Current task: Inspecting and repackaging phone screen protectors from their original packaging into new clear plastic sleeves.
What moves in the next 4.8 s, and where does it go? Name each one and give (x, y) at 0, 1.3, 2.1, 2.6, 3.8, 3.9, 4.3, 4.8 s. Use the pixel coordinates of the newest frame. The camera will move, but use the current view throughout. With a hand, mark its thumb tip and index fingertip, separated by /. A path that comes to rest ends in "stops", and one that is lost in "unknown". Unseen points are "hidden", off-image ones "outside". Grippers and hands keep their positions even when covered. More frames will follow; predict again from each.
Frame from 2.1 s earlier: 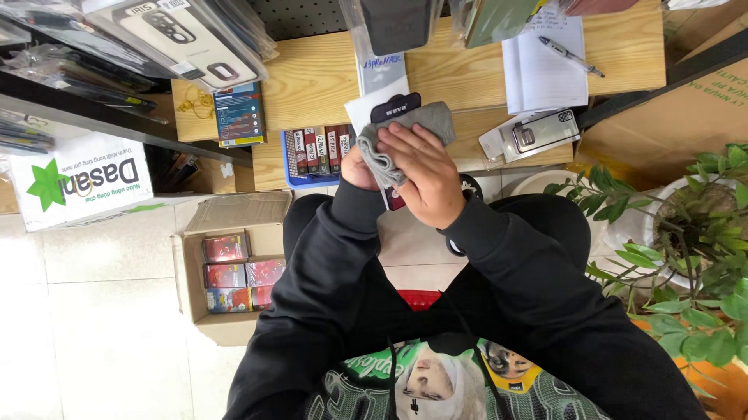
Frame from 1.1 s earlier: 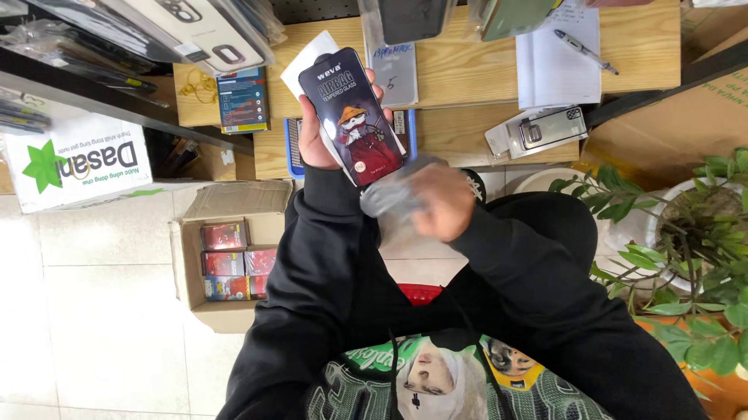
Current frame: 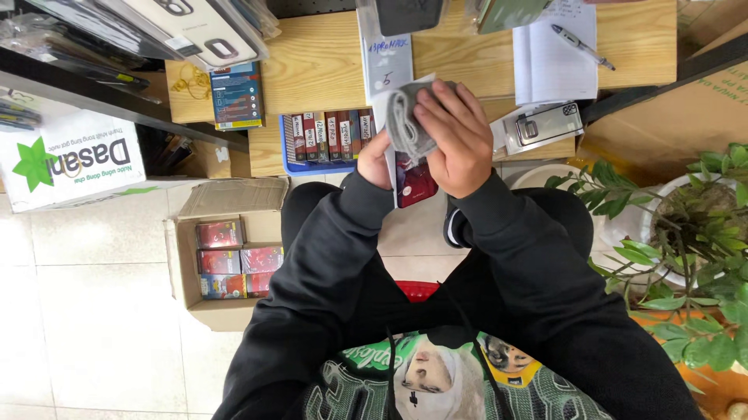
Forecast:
gray cleaning cloth: (411, 117) (378, 186) (384, 183) (468, 102) (461, 72) (462, 71) (462, 60) (462, 60)
Weva tempered glass screen protector: (411, 166) (344, 107) (340, 107) (357, 119) (391, 141) (396, 146) (405, 146) (412, 145)
white labeled plastic sleeve: (386, 117) (298, 67) (291, 61) (318, 65) (354, 87) (357, 92) (366, 92) (376, 88)
left hand: (400, 119)/(418, 116) (296, 92)/(350, 60) (291, 90)/(340, 56) (310, 93)/(368, 66) (341, 110)/(416, 91) (350, 116)/(425, 98) (360, 115)/(431, 99) (370, 111)/(426, 98)
right hand: (427, 125)/(412, 110) (390, 193)/(360, 191) (390, 184)/(380, 178) (490, 79)/(484, 65) (458, 79)/(461, 61) (457, 82)/(457, 66) (450, 85)/(447, 73) (450, 96)/(447, 84)

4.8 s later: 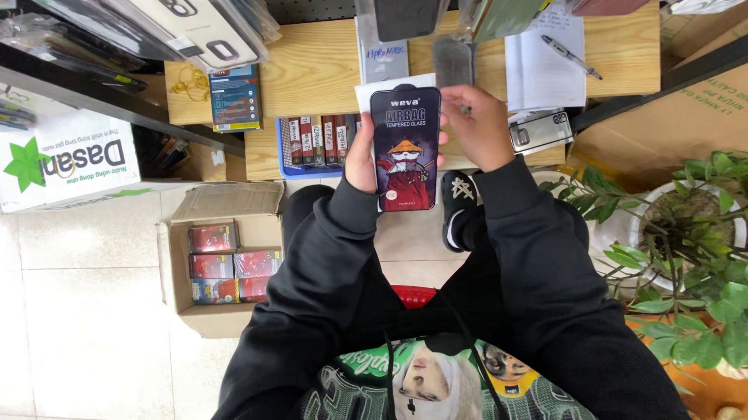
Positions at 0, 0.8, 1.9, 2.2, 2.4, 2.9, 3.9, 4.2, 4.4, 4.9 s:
Weva tempered glass screen protector: (406, 148) (404, 148) (432, 178) (477, 130) (516, 109) (515, 109) (517, 112) (515, 113) (495, 117) (490, 98)
white labeled plastic sleeve: (372, 93) (370, 97) (467, 128) (422, 165) (430, 158) (412, 131) (438, 167) (427, 177) (434, 189) (436, 201)
left hand: (365, 115)/(419, 103) (364, 115)/(430, 106) (412, 130)/(440, 138) (422, 137)/(424, 160) (428, 137)/(429, 148) (403, 120)/(407, 117) (438, 171)/(419, 170) (438, 174)/(428, 171) (445, 182)/(444, 179) (448, 173)/(455, 169)
right hand: (443, 102)/(439, 91) (445, 90)/(435, 80) (471, 162)/(404, 126) (539, 102)/(450, 75) (598, 72)/(503, 37) (596, 76)/(507, 47) (597, 67)/(504, 50) (591, 65)/(497, 53) (563, 62)/(478, 54) (560, 53)/(497, 26)

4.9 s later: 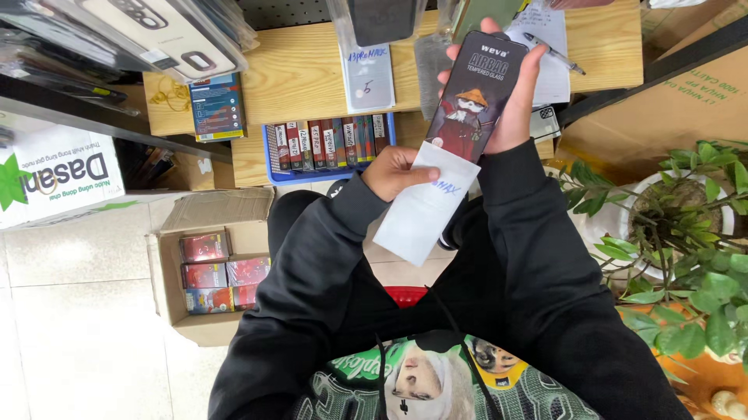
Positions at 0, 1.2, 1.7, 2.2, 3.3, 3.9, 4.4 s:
white labeled plastic sleeve: (425, 203) (373, 120) (398, 110) (399, 108) (395, 105) (403, 102) (388, 104)
left hand: (436, 174)/(443, 171) (352, 100)/(349, 98) (382, 109)/(355, 105) (384, 112)/(348, 100) (338, 101)/(345, 84) (392, 113)/(358, 110) (356, 99)/(350, 95)
right hand: (542, 52)/(479, 25) (402, 141)/(413, 143) (402, 116)/(444, 73) (403, 113)/(464, 56) (421, 99)/(426, 89) (400, 111)/(449, 97) (413, 102)/(419, 101)

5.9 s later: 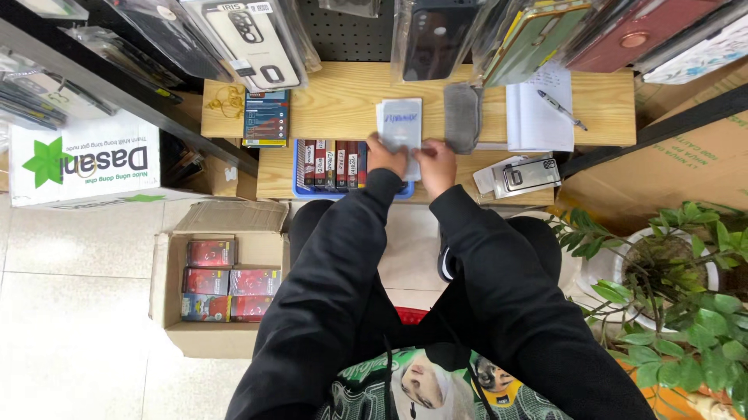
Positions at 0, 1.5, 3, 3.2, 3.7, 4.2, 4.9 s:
white labeled plastic sleeve: (402, 138) (412, 125) (436, 159) (468, 145) (470, 145) (448, 155) (452, 154)
stack of sleeved screen protectors: (383, 118) (399, 114) (408, 145) (412, 158) (409, 154) stops
left hand: (406, 148)/(380, 137) (422, 138)/(401, 122) (432, 173)/(432, 149) (418, 164)/(423, 141) (407, 163)/(414, 142) (426, 164)/(419, 145) (420, 160)/(420, 150)
right hand: (409, 151)/(416, 139) (420, 141)/(421, 136) (441, 152)/(440, 160) (465, 138)/(463, 148) (465, 139)/(466, 146) (444, 149)/(447, 157) (453, 148)/(455, 151)

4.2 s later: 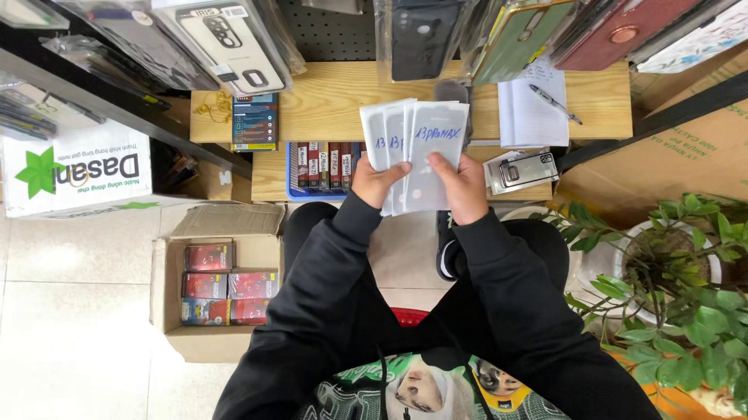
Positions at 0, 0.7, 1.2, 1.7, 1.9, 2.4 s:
white labeled plastic sleeve: (436, 155) (441, 153) (452, 147) (457, 141) (437, 152) (447, 143)
left hand: (415, 164)/(407, 145) (408, 161)/(407, 151) (401, 156)/(408, 154) (400, 151)/(405, 152) (407, 152)/(406, 150) (404, 147)/(406, 153)
right hand: (431, 149)/(435, 157) (441, 148)/(444, 150) (453, 142)/(453, 144) (458, 134)/(456, 138) (434, 144)/(435, 147) (448, 137)/(451, 137)

